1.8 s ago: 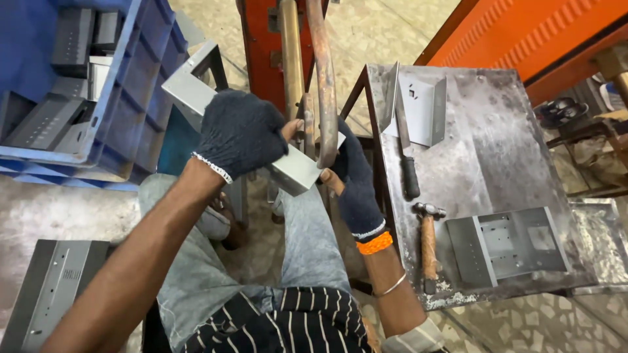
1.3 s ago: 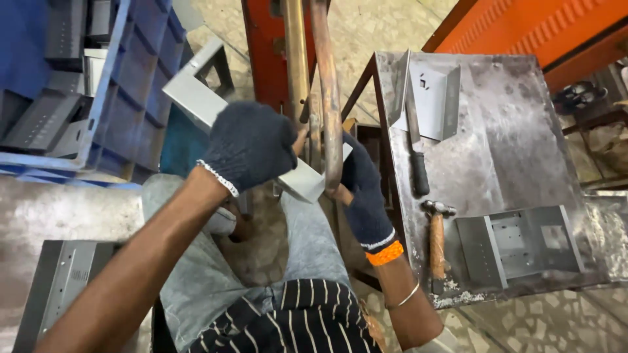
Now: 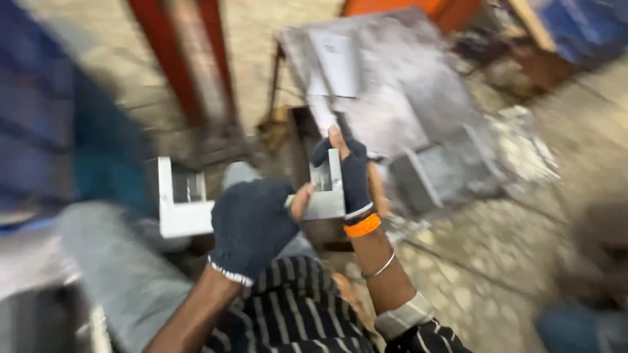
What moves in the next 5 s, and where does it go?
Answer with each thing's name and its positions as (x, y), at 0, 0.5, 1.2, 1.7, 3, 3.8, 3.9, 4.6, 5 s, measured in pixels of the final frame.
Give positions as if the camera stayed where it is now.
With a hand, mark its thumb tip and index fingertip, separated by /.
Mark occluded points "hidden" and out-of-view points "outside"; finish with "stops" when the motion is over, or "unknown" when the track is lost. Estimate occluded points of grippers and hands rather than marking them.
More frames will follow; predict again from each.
grey sheet-metal chassis: (250, 204) (456, 166) hidden hidden (447, 167) stops
grey sheet-metal chassis: hidden hidden outside outside (292, 111) (289, 134) (288, 128) (257, 70) (256, 65)
small louvered metal panel: hidden hidden hidden outside (173, 181) (219, 167) (218, 162) (193, 105) (190, 101)
left hand: (304, 185)/(286, 200) (224, 230)/(237, 200) outside outside (147, 180)/(196, 162) (199, 156)/(229, 144) (205, 161)/(226, 142) (246, 161)/(165, 90) (242, 159)/(170, 94)
right hand: (347, 131)/(323, 154) (479, 179)/(476, 194) outside outside/(12, 147) (316, 129)/(310, 115) (279, 178)/(290, 152) (283, 173)/(291, 149) (257, 109)/(261, 88) (258, 108)/(254, 96)

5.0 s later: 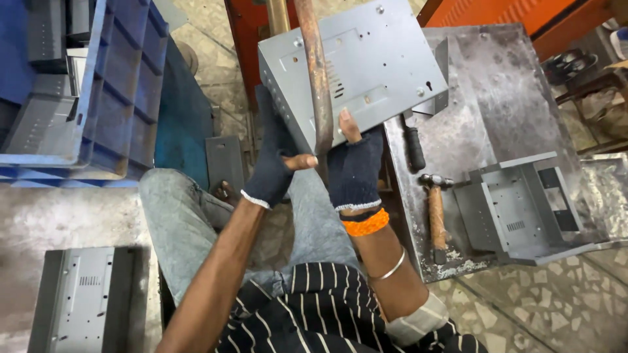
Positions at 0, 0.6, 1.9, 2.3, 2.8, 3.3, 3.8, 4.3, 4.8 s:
grey sheet-metal chassis: (353, 74) (342, 110) (355, 70) (346, 65) (305, 80) (281, 73) (354, 96) (371, 123) (374, 135)
small louvered metal panel: (282, 98) (300, 174) (354, 150) (360, 146) (307, 166) (275, 159) (326, 164) (293, 140) (296, 147)
left hand: (319, 164)/(263, 87) (254, 133)/(249, 99) (327, 153)/(311, 105) (323, 152)/(286, 108) (263, 164)/(246, 124) (228, 159)/(216, 128) (300, 152)/(268, 123) (306, 147)/(286, 86) (306, 165)/(296, 106)
right hand: (346, 117)/(342, 103) (371, 144)/(366, 119) (397, 82)/(382, 72) (378, 79)/(363, 71) (344, 93)/(335, 84) (327, 94)/(313, 81) (372, 126)/(376, 113) (336, 119)/(339, 130) (333, 125)/(348, 141)

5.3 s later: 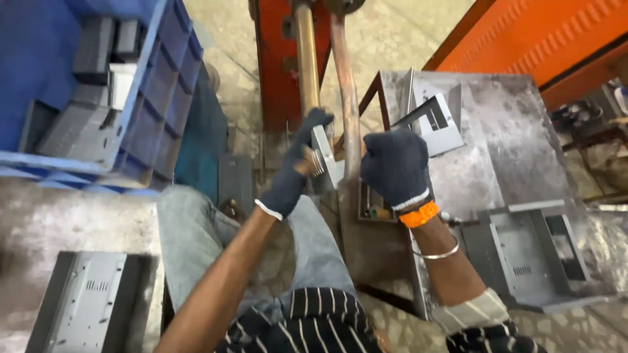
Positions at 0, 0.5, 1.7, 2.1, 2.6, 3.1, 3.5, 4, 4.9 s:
grey sheet-metal chassis: (392, 149) (393, 169) (289, 144) (283, 148) (300, 127) (299, 135) (379, 283) (584, 263) hidden
small louvered metal panel: (320, 160) (321, 173) (362, 163) (358, 172) (369, 157) (371, 163) (464, 287) hidden hidden
left hand: (321, 153)/(321, 117) (276, 149)/(325, 131) (328, 138)/(309, 143) (322, 156)/(306, 158) (340, 130)/(323, 130) (337, 142)/(312, 145) (442, 297)/(411, 295) (212, 266)/(207, 244) outside
right hand: (365, 150)/(370, 155) (360, 166)/(368, 173) (348, 182)/(367, 137) (343, 192)/(362, 146) (388, 152)/(373, 127) (386, 163)/(368, 152) (492, 235)/(478, 239) (520, 254)/(546, 250) (180, 245)/(200, 215)

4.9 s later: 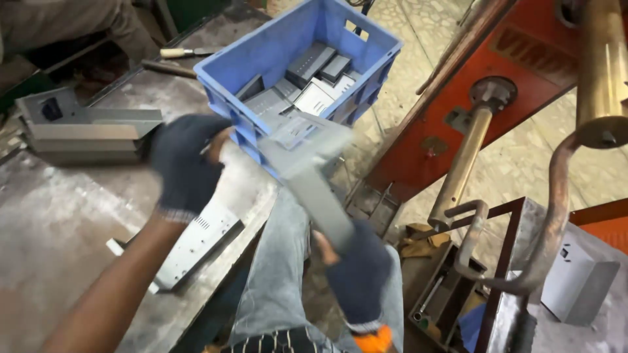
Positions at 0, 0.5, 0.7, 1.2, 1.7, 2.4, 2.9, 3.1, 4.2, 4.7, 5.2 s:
grey sheet-metal chassis: (314, 181) (367, 223) (390, 199) outside (528, 320) (546, 285) (548, 248) (551, 245) (561, 276) (566, 264) (536, 247)
small louvered metal panel: hidden (287, 133) (283, 124) (347, 212) (420, 283) (455, 256) (468, 226) (468, 225) (482, 312) (520, 325) (492, 314)
left hand: (236, 137)/(233, 123) (273, 137)/(288, 125) (278, 116)/(283, 110) (354, 197)/(369, 203) (421, 261)/(430, 280) (454, 337)/(442, 234) (473, 296)/(453, 201) (468, 292)/(451, 201) (470, 262)/(482, 268) (491, 291)/(503, 267) (467, 290)/(461, 239)
right hand: (317, 235)/(345, 224) (376, 246)/(398, 243) (381, 275)/(405, 274) outside/(592, 338) outside/(507, 337) (525, 328)/(524, 302) (516, 283)/(501, 267) (520, 281)/(512, 264) (568, 320)/(557, 299) (600, 305)/(577, 277) (570, 283)/(549, 260)

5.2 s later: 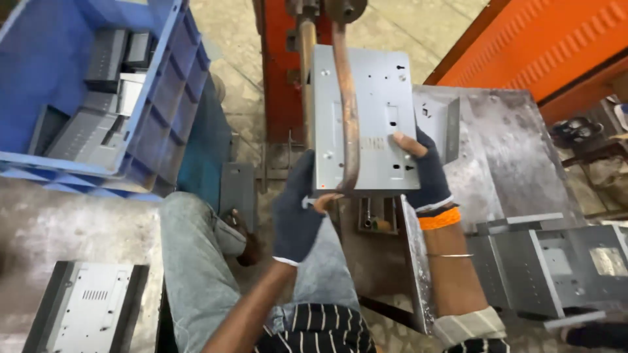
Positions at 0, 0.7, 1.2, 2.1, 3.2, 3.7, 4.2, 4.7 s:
grey sheet-metal chassis: (365, 120) (322, 113) (351, 115) (400, 166) (389, 184) (274, 185) (276, 147) (280, 135)
small louvered metal panel: (363, 194) (314, 190) (330, 188) (327, 174) (316, 190) (347, 199) (354, 166) (357, 153)
left hand: (335, 188)/(308, 150) (276, 191)/(265, 153) (294, 177)/(284, 145) (337, 193)/(326, 133) (274, 169)/(308, 147) (316, 166)/(292, 182) (323, 143)/(304, 148) (329, 132)/(307, 138)
right hand: (400, 133)/(386, 123) (362, 133)/(351, 117) (386, 144)/(373, 131) (364, 159)/(376, 176) (357, 172)/(366, 188) (371, 196)/(376, 165) (340, 180)/(358, 142) (363, 161)/(364, 134)

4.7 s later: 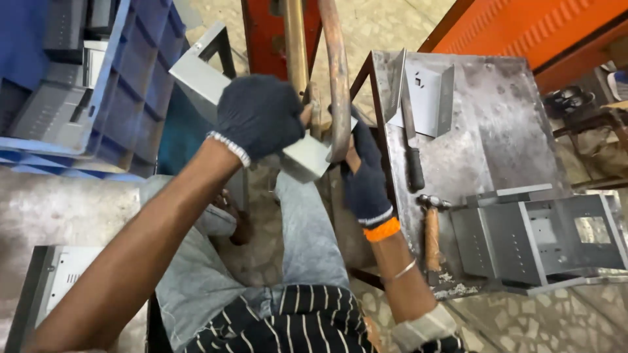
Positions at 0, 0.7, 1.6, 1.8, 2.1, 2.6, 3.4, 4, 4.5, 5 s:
grey sheet-metal chassis: (255, 120) (265, 126) (571, 242) (570, 253) stops
grey sheet-metal chassis: hidden hidden hidden hidden (114, 247) (205, 198) (231, 192) (318, 137) (433, 163) (362, 178)
small louvered metal panel: hidden hidden hidden hidden hidden hidden (39, 70) (134, 201) (239, 197) (287, 198)
stack of grey metal chassis: hidden hidden hidden hidden (0, 284) (32, 283) stops
left hand: (310, 114)/(287, 122) (309, 127)/(293, 129) unknown
right hand: (347, 146)/(349, 115) (355, 144)/(346, 126) (613, 277)/(600, 290) (508, 251)/(504, 246) (203, 271)/(174, 229) (238, 226)/(244, 194) (259, 222)/(272, 197) (324, 324)/(336, 287) (433, 195)/(419, 169) (346, 223)/(360, 193)

